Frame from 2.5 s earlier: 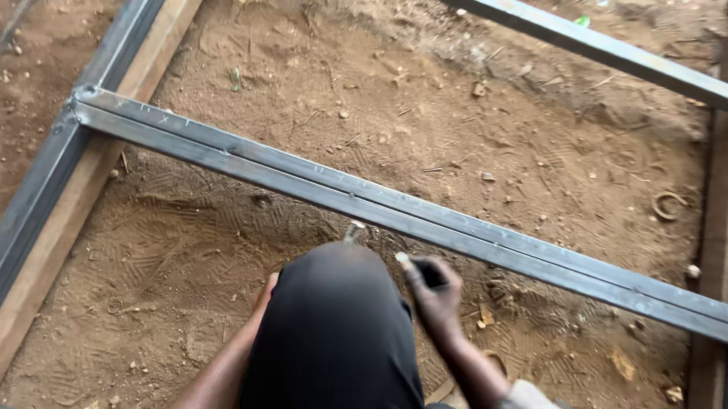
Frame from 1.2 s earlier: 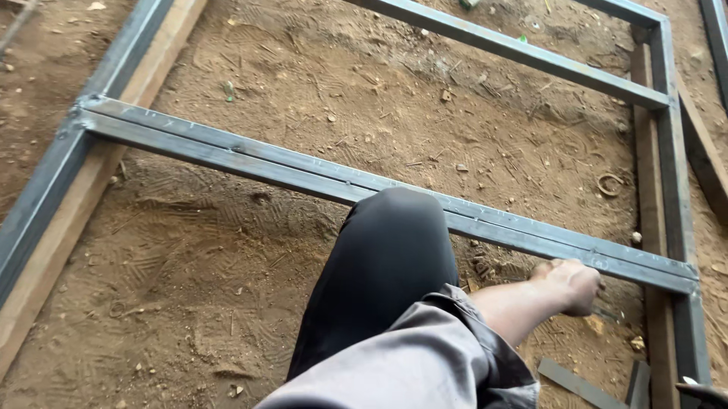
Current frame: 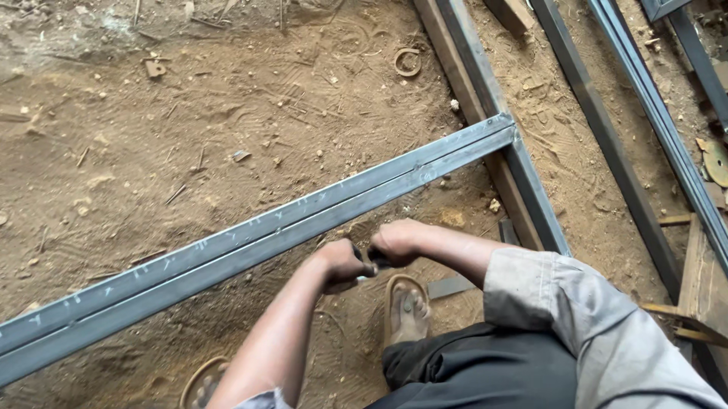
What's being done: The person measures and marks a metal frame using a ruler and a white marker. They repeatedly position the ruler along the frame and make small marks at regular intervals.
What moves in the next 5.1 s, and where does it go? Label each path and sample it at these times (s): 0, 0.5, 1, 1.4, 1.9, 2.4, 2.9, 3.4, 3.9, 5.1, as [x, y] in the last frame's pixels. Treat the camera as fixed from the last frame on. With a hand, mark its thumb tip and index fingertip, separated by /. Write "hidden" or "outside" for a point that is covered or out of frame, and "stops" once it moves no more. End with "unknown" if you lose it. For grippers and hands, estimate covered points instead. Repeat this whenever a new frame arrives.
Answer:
tape measure with metal ruler blade: [366, 267] [355, 183] [351, 200] [356, 201] [349, 205] [350, 203] [341, 210] [345, 215] [378, 199] [393, 192]
white chalk marker: hidden [443, 138] [428, 161] [432, 164] [448, 186] hidden hidden hidden [461, 182] [450, 178]
left hand: [374, 276]/[356, 271] [287, 210]/[275, 207] [274, 225]/[266, 221] [279, 227]/[268, 224] [280, 230]/[267, 226] [276, 233]/[268, 227] [268, 240]/[256, 237] [272, 244]/[259, 242] [309, 230]/[297, 228] [335, 218]/[323, 216]
right hand: [380, 266]/[378, 263] [444, 152]/[441, 145] [433, 173]/[427, 164] [433, 178]/[430, 172] [447, 198]/[443, 193] [355, 373]/[326, 368] [353, 378]/[330, 365] [365, 307]/[362, 304] [462, 182]/[462, 180] [448, 179]/[450, 173]

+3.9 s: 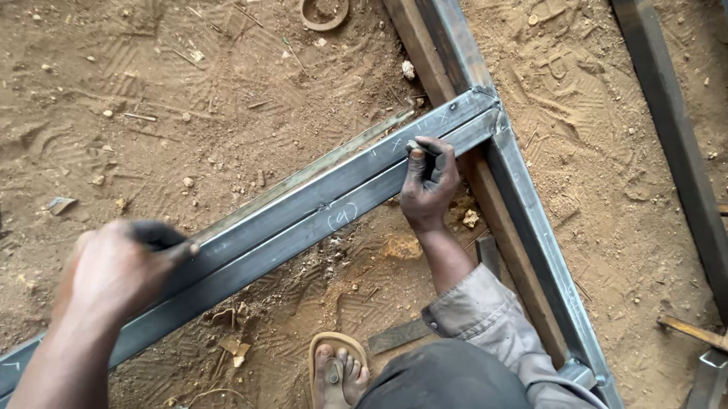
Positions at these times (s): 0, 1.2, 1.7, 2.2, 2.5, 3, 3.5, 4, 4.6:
tape measure with metal ruler blade: [298, 178] [318, 168] [322, 165] [323, 166] [323, 168] stops
white chalk marker: [413, 147] [394, 145] [374, 157] [366, 150] [364, 152] [379, 158] [363, 177] [369, 175] [376, 167]
left hand: [192, 251]/[182, 244] [225, 230]/[213, 225] [226, 232]/[216, 226] [225, 233]/[216, 229] [226, 234]/[217, 230] [224, 234]/[216, 228] [224, 236]/[216, 230] [218, 237]/[207, 233] [219, 238]/[207, 234]
right hand: [414, 147]/[415, 142] [392, 146]/[394, 137] [376, 156]/[378, 148] [368, 150]/[368, 142] [366, 152]/[366, 143] [376, 158]/[377, 151] [366, 180]/[368, 171] [372, 179]/[374, 173] [371, 170]/[373, 160]

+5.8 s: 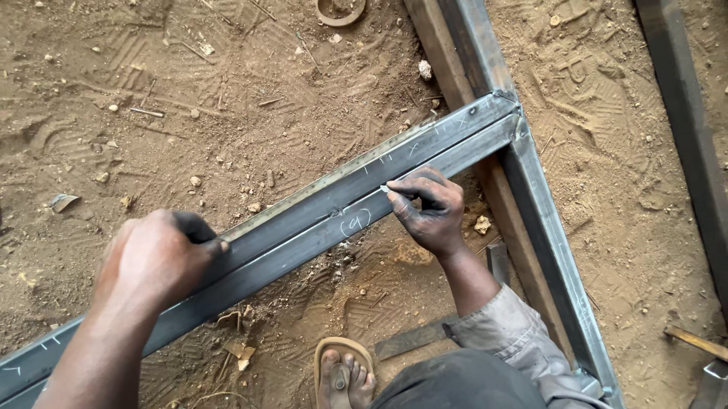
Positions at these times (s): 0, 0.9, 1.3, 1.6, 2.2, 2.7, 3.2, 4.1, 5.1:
tape measure with metal ruler blade: [326, 180] [319, 183] [319, 183] [321, 182] [338, 176] stops
white chalk marker: [387, 189] [373, 174] [387, 173] [366, 204] [364, 209] [370, 201] [378, 199] [404, 166] [388, 165]
left hand: [224, 247]/[212, 242] [211, 249]/[199, 241] [210, 250]/[200, 245] [211, 251]/[200, 249] [233, 240]/[223, 232] [234, 241]/[224, 232] [235, 239]/[224, 235] stops
right hand: [391, 188]/[391, 182] [370, 174]/[372, 164] [387, 178]/[387, 172] [369, 212]/[371, 203] [365, 214]/[368, 207] [371, 204]/[375, 194] [372, 200]/[375, 192] [402, 168]/[405, 159] [390, 167]/[392, 157]

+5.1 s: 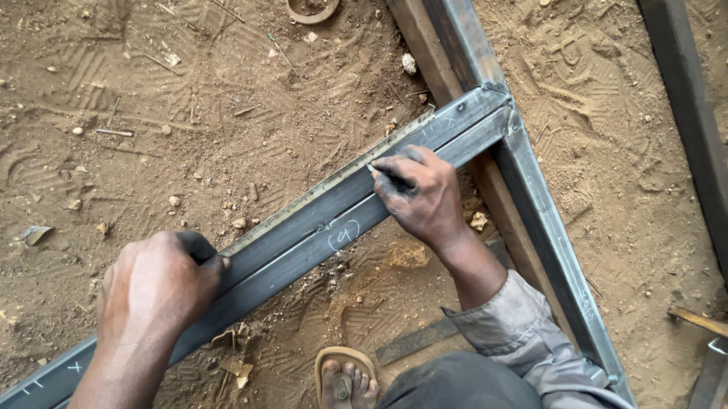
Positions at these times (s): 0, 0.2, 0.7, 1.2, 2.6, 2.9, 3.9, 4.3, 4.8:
tape measure with metal ruler blade: [325, 184] [325, 184] [319, 190] [319, 187] [321, 188] [324, 187] [321, 190] [322, 186] [311, 197]
white chalk marker: [373, 170] [374, 175] [393, 186] [382, 186] [365, 193] [360, 183] [351, 186] [354, 193] [365, 201]
left hand: [222, 262]/[214, 256] [223, 263]/[212, 258] [214, 267]/[202, 258] [214, 269]/[204, 259] [217, 269]/[208, 257] [217, 269]/[208, 260] [212, 268]/[206, 259] [216, 265]/[208, 256] [208, 270]/[198, 265]
right hand: [376, 172]/[377, 161] [379, 180]/[380, 169] [395, 186]/[396, 182] [385, 185]/[385, 181] [369, 195]/[370, 186] [364, 187]/[365, 176] [353, 190]/[354, 178] [360, 197]/[360, 188] [370, 204]/[370, 197]

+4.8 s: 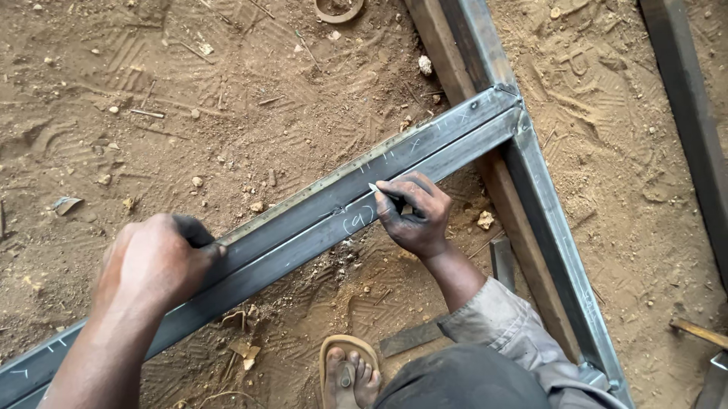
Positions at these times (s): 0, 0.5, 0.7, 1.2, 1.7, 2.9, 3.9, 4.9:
tape measure with metal ruler blade: [322, 184] [314, 189] [314, 187] [319, 184] [319, 186] [322, 191] [319, 188] [297, 199]
white chalk marker: [374, 187] [377, 189] [375, 187] [362, 182] [356, 176] [355, 200] [358, 189] [360, 192]
left hand: [221, 250]/[211, 246] [209, 258]/[200, 254] [209, 259]/[200, 253] [213, 257]/[206, 248] [215, 255]/[206, 246] [220, 261]/[211, 251] [211, 259]/[211, 249] [190, 272]/[182, 266]
right hand: [379, 190]/[380, 183] [380, 189]/[381, 182] [379, 188]/[380, 181] [362, 184]/[366, 176] [358, 183]/[361, 171] [359, 205]/[360, 196] [360, 187]/[363, 182] [362, 190]/[366, 191]

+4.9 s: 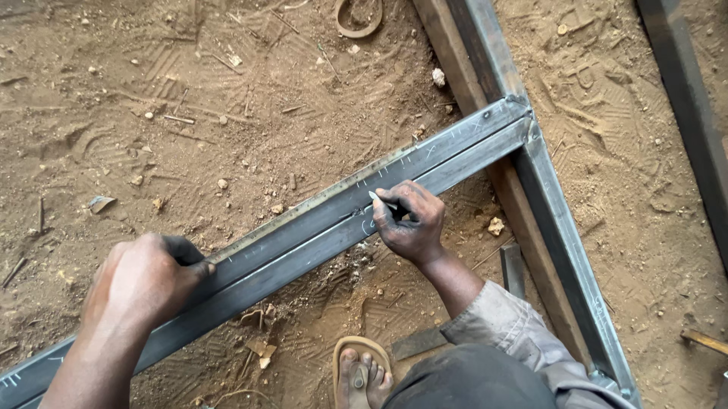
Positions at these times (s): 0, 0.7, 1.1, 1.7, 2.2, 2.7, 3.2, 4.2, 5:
white chalk marker: [374, 197] [349, 196] [349, 194] [347, 203] [351, 209] [365, 207] [361, 208] [330, 202] [325, 208]
right hand: [376, 195]/[380, 196] [352, 201]/[352, 186] [353, 205]/[352, 195] [349, 210]/[349, 196] [352, 211]/[356, 205] [366, 209]/[368, 205] [361, 209]/[366, 205] [334, 210]/[333, 198] [327, 215]/[328, 204]

